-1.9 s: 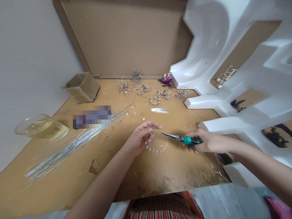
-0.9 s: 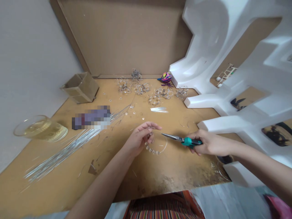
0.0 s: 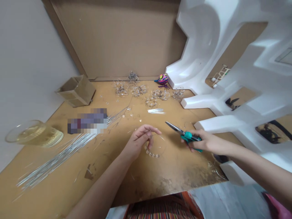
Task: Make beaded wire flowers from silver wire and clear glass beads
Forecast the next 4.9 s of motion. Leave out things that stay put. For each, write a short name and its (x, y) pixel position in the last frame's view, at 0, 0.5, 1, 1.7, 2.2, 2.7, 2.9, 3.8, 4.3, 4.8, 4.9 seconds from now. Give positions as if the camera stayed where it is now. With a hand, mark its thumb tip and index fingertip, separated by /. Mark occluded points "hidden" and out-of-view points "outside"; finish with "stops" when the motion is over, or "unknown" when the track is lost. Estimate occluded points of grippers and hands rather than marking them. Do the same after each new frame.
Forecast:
teal-handled needle-nose pliers: (185, 134) (169, 131) (170, 131) (182, 126) (179, 130) (177, 133) (174, 133) (183, 145) (182, 143) (184, 140) (184, 140)
wire loop with clear beads: (155, 147) (157, 150) (159, 154) (161, 139) (160, 139) (160, 143) (160, 147) (160, 143) (159, 141) (161, 140) (161, 140)
left hand: (152, 133)/(156, 132) (156, 136)/(162, 137) (160, 138)/(164, 136) (155, 130)/(158, 137) (154, 130)/(158, 134) (158, 135)/(161, 136) (159, 136)/(163, 138) (158, 136)/(163, 135) (158, 137)/(164, 136) (160, 139)/(163, 136) (162, 140)/(162, 138)
right hand: (189, 146)/(184, 144) (167, 144)/(166, 139) (165, 145)/(165, 139) (171, 134)/(173, 131) (168, 136)/(171, 133) (168, 139)/(170, 137) (167, 140)/(168, 139) (187, 150)/(184, 142) (186, 146)/(184, 139) (188, 145)/(187, 141) (189, 144)/(189, 140)

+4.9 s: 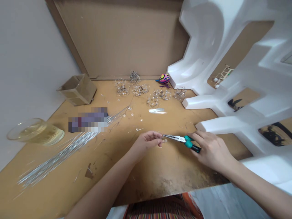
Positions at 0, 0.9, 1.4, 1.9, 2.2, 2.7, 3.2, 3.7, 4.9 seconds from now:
left hand: (163, 140)/(163, 138) (159, 133)/(161, 140) (158, 134)/(157, 143) (159, 135)/(160, 140) (162, 137)/(163, 140) (162, 137)/(161, 139) stops
right hand: (191, 145)/(190, 141) (188, 142)/(188, 138) (186, 145)/(182, 137) (189, 142)/(188, 137) (191, 141)/(190, 135) (193, 137)/(187, 132) (192, 138)/(186, 131) (192, 141)/(189, 133) (192, 139)/(187, 135)

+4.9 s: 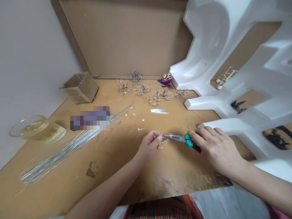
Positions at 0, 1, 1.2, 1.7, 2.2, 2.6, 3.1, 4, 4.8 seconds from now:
teal-handled needle-nose pliers: (187, 140) (182, 128) (175, 127) (176, 128) (170, 127) (167, 133) stops
wire loop with clear beads: (165, 139) (164, 139) (160, 137) (161, 137) (156, 135) (154, 136) (156, 135) (154, 137) (157, 136)
left hand: (163, 136)/(161, 139) (157, 132)/(156, 134) (155, 129)/(157, 132) (153, 127)/(156, 130) (151, 126)/(154, 129) (146, 125)/(148, 127) (150, 125)/(152, 129) (151, 123)/(150, 128) (149, 123)/(151, 128)
right hand: (195, 140)/(190, 135) (176, 135)/(174, 130) (170, 133)/(168, 131) (171, 133)/(170, 136) (167, 132)/(169, 132) (167, 136)/(168, 129) (162, 128)/(159, 135) (163, 131)/(160, 136) (166, 128)/(162, 130)

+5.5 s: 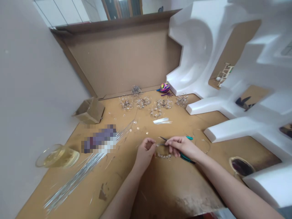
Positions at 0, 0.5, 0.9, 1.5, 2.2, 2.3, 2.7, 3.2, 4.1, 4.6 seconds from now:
short silver wire piece: hidden hidden hidden hidden hidden hidden (164, 124) (163, 125) (163, 139) (160, 143)
left hand: (157, 143)/(154, 144) (155, 145)/(155, 145) (149, 140)/(150, 140) (154, 143)/(155, 143) (162, 127)/(166, 123) unknown

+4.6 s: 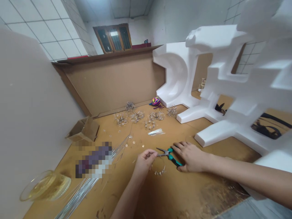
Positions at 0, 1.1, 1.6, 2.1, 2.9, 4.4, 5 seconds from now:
teal-handled needle-nose pliers: (170, 154) (175, 146) (175, 147) (175, 146) (177, 146) (172, 148) (174, 150)
short silver wire piece: (156, 154) (155, 158) (156, 159) (156, 160) (158, 159) (154, 159) (157, 160)
left hand: (158, 153)/(156, 156) (154, 157)/(151, 160) (155, 158)/(153, 160) (155, 158)/(152, 161) (158, 156)/(156, 158) (154, 153)/(152, 159) (156, 153)/(155, 161)
right hand: (179, 169)/(171, 150) (178, 143)/(172, 140) (178, 142)/(172, 140) (177, 143)/(172, 140) (187, 146)/(183, 147) (175, 143)/(169, 142) (183, 150)/(179, 149)

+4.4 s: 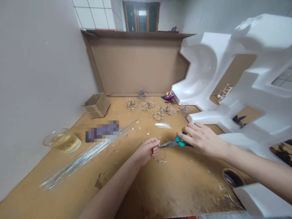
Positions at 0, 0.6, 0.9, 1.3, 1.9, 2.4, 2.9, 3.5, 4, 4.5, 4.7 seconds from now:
wire loop with clear beads: (160, 156) (160, 156) (160, 156) (160, 156) (160, 156) (160, 156) (157, 153) (158, 156) (158, 157) (158, 163) (158, 159)
short silver wire piece: (160, 147) (161, 148) (158, 140) (161, 140) (166, 145) (163, 145) hidden hidden hidden hidden hidden
left hand: (161, 141)/(158, 146) (163, 142)/(160, 148) (158, 138)/(156, 144) (159, 140)/(157, 146) (163, 146)/(161, 151) (163, 148)/(159, 153) (154, 140)/(152, 142) (158, 144)/(158, 147) (159, 144)/(159, 145) (164, 148)/(165, 145) (162, 144)/(160, 145)
right hand: (185, 138)/(178, 135) (190, 147)/(186, 145) (187, 148)/(184, 141) (182, 148)/(184, 143) (180, 146)/(179, 140) (166, 142)/(164, 145) (168, 138)/(166, 140) (166, 143)/(163, 144) (167, 145)/(164, 146) (166, 146)/(164, 148) (166, 141)/(164, 145)

